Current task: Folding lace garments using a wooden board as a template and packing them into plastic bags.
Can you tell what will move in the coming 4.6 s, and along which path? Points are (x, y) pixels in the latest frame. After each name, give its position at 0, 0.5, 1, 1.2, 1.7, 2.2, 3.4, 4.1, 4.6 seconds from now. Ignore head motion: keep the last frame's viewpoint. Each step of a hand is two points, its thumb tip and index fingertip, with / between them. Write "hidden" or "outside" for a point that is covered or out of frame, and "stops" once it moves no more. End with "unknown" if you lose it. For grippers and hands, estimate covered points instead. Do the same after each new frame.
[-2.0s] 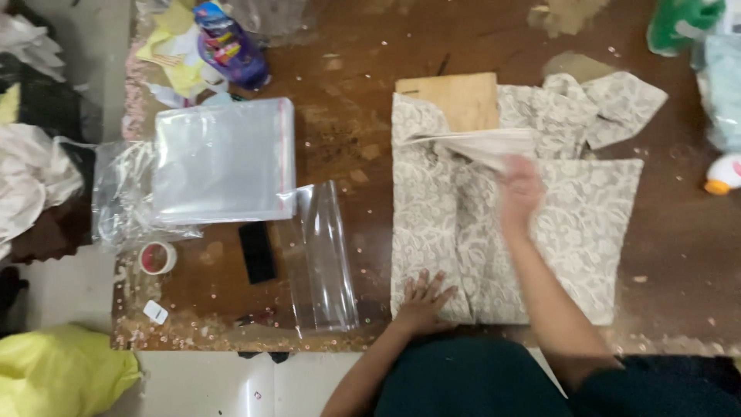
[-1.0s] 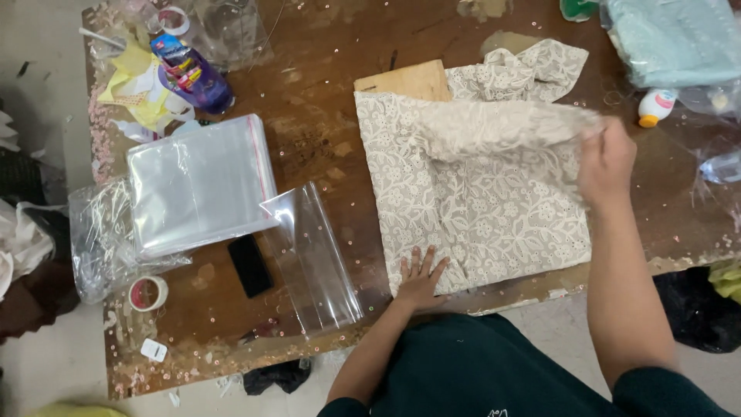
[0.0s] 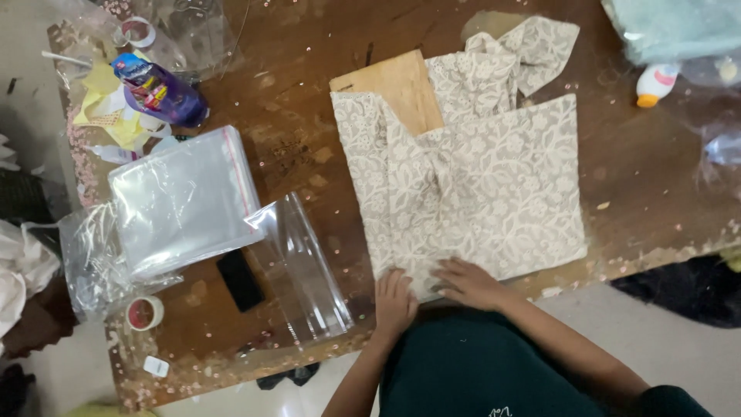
cream lace garment: (463, 180) (467, 180) (440, 179) (434, 175) (435, 170) (410, 179) (409, 201) (389, 190) (385, 181)
left hand: (414, 292)/(414, 277) (456, 269)/(450, 246) (429, 286)/(425, 265) (411, 285)/(408, 262) (488, 228)/(483, 205) (445, 269)/(444, 267) (394, 272)/(374, 256) (271, 248)/(272, 240) (271, 254)/(277, 252)
right hand: (442, 290)/(433, 275) (546, 168)/(566, 150) (371, 221)/(369, 188) (375, 211)/(377, 182) (491, 149)/(490, 147) (432, 115)/(432, 90) (452, 133)/(462, 136) (380, 180)/(380, 162) (407, 161)/(406, 141)

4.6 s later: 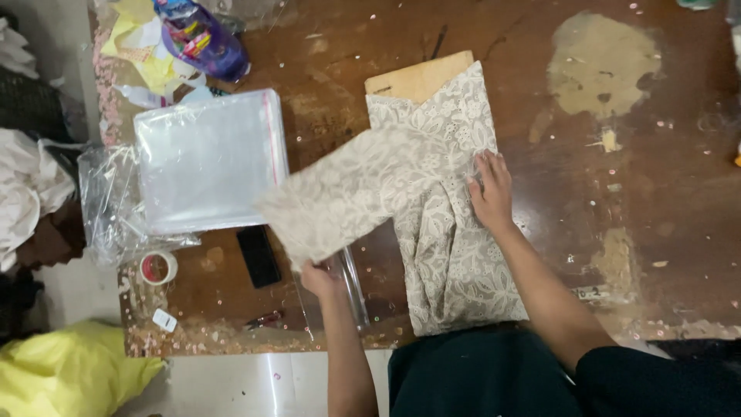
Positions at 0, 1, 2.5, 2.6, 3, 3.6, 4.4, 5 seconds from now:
cream lace garment: (440, 197) (445, 182) (451, 220) (450, 213) (450, 213) (433, 177) (427, 168) (460, 206)
wooden folding board: (417, 80) (417, 80) (417, 80) (417, 80) (417, 80) (417, 80) (394, 108) (495, 242)
left hand: (306, 255)/(313, 253) (532, 186)/(536, 163) (444, 251)/(440, 225) (411, 260)/(406, 238) (401, 286)/(412, 265) (387, 232)/(376, 215) (375, 185)/(365, 185) (379, 248)/(384, 242)
right hand: (470, 182)/(474, 159) (444, 195)/(450, 181) (553, 227)/(579, 210) (564, 233)/(597, 219) (519, 249)/(512, 218) (499, 195)/(498, 190) (464, 159)/(484, 158) (502, 185)/(501, 165)

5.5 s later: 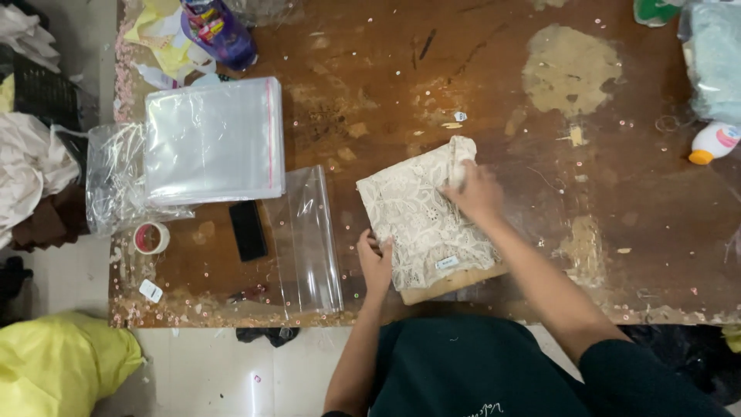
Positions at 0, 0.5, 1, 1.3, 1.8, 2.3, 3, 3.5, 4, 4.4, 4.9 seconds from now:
cream lace garment: (428, 214) (427, 218) (436, 213) (439, 218) (443, 211) (430, 211) (436, 214) (439, 168) (436, 173) (411, 234) (436, 243)
wooden folding board: (454, 281) (449, 289) (459, 282) (459, 282) (459, 282) (450, 282) (463, 275) (496, 224) (595, 216) stops
left hand: (390, 238)/(369, 228) (396, 244)/(375, 233) (439, 217)/(441, 199) (490, 180)/(487, 175) (463, 148)/(462, 133) (395, 259)/(381, 253) (394, 247)/(389, 245) (416, 228)/(410, 228) (416, 232)/(400, 226) (382, 259)/(369, 258) (407, 259)/(384, 233)
right hand: (447, 184)/(463, 163) (449, 217)/(450, 189) (486, 203)/(495, 184) (478, 198)/(487, 190) (477, 219)/(487, 206) (470, 233)/(462, 216) (495, 239)/(502, 240) (504, 251)/(505, 248) (596, 255)/(623, 261) (442, 202)/(456, 187) (459, 235)/(479, 205)

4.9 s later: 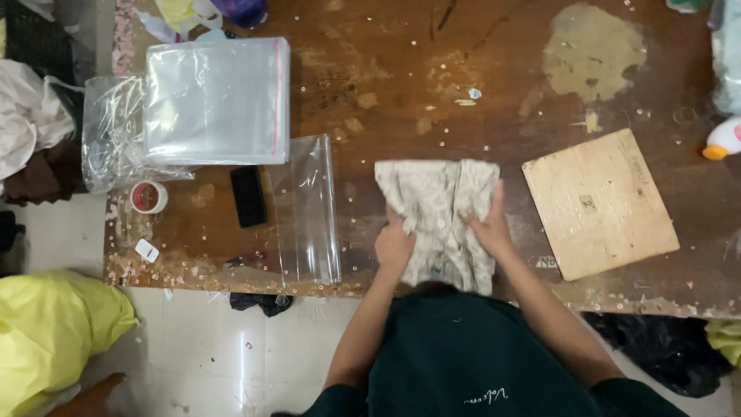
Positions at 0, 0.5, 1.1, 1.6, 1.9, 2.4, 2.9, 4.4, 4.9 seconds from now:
cream lace garment: (442, 220) (452, 216) (454, 219) (462, 221) (467, 222) (509, 235) (507, 231) (468, 224) (474, 216)
clear plastic bag: (303, 212) (303, 212) (314, 205) (331, 191) (365, 165) (384, 187) (385, 180) (459, 170) (477, 218)
left hand: (410, 235)/(389, 208) (419, 245)/(420, 234) (309, 231)/(286, 235) (337, 216)/(330, 210) (423, 188)/(421, 173) (439, 206)/(440, 186) (446, 193)/(454, 177) (481, 258)/(492, 223) (454, 235)/(459, 244)
right hand: (466, 214)/(488, 186) (445, 205)/(468, 195) (450, 208)/(472, 200) (459, 212)/(479, 206) (467, 213)/(484, 207) (511, 224)/(527, 220) (509, 221)/(526, 216) (494, 221)/(486, 204) (478, 211)/(491, 195)

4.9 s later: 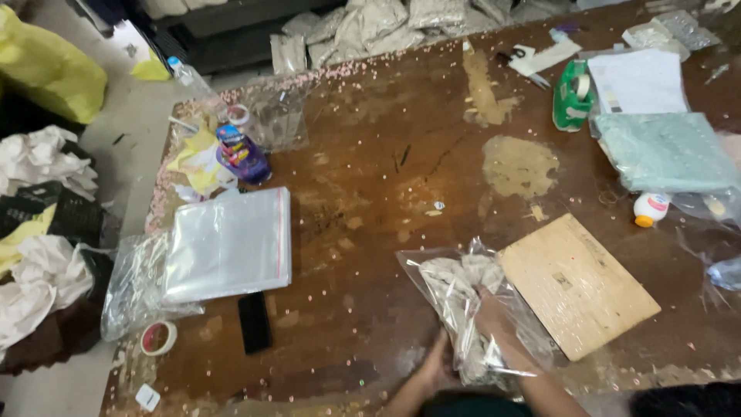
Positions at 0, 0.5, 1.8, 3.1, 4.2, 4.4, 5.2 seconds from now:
cream lace garment: (463, 307) (457, 307) (465, 298) (431, 279) (435, 252) (432, 269) (419, 265)
clear plastic bag: (469, 310) (450, 301) (463, 296) (433, 281) (439, 257) (437, 277) (423, 274)
left hand: (448, 327)/(457, 338) (451, 283)/(442, 265) (499, 379)/(491, 334) (491, 357)/(496, 342) (466, 287)/(437, 260) (466, 313)/(448, 289) (406, 340)/(404, 335)
right hand: (465, 301)/(473, 285) (447, 305)/(451, 281) (468, 375)/(475, 338) (444, 313)/(418, 308) (458, 318)/(455, 318) (464, 322)/(447, 326) (428, 353)/(416, 343)

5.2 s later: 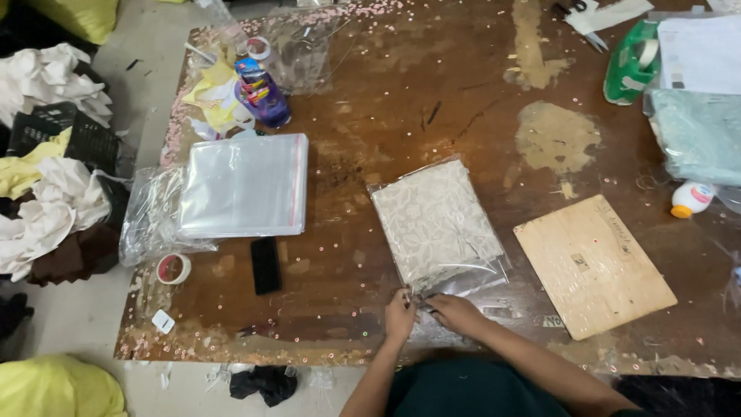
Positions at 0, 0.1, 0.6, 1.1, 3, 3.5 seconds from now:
cream lace garment: (437, 226) (436, 225) (435, 227) (432, 227) (423, 240) hidden
clear plastic bag: (440, 235) (439, 234) (438, 235) (435, 237) (423, 241) hidden
left hand: (413, 297)/(412, 292) (414, 303)/(415, 291) (403, 286)/(410, 293) (380, 292)/(379, 273) (431, 267)/(427, 245) (394, 247)/(393, 239)
right hand: (434, 312)/(423, 301) (424, 310)/(415, 303) (426, 316)/(429, 318) (637, 297)/(663, 287) unknown

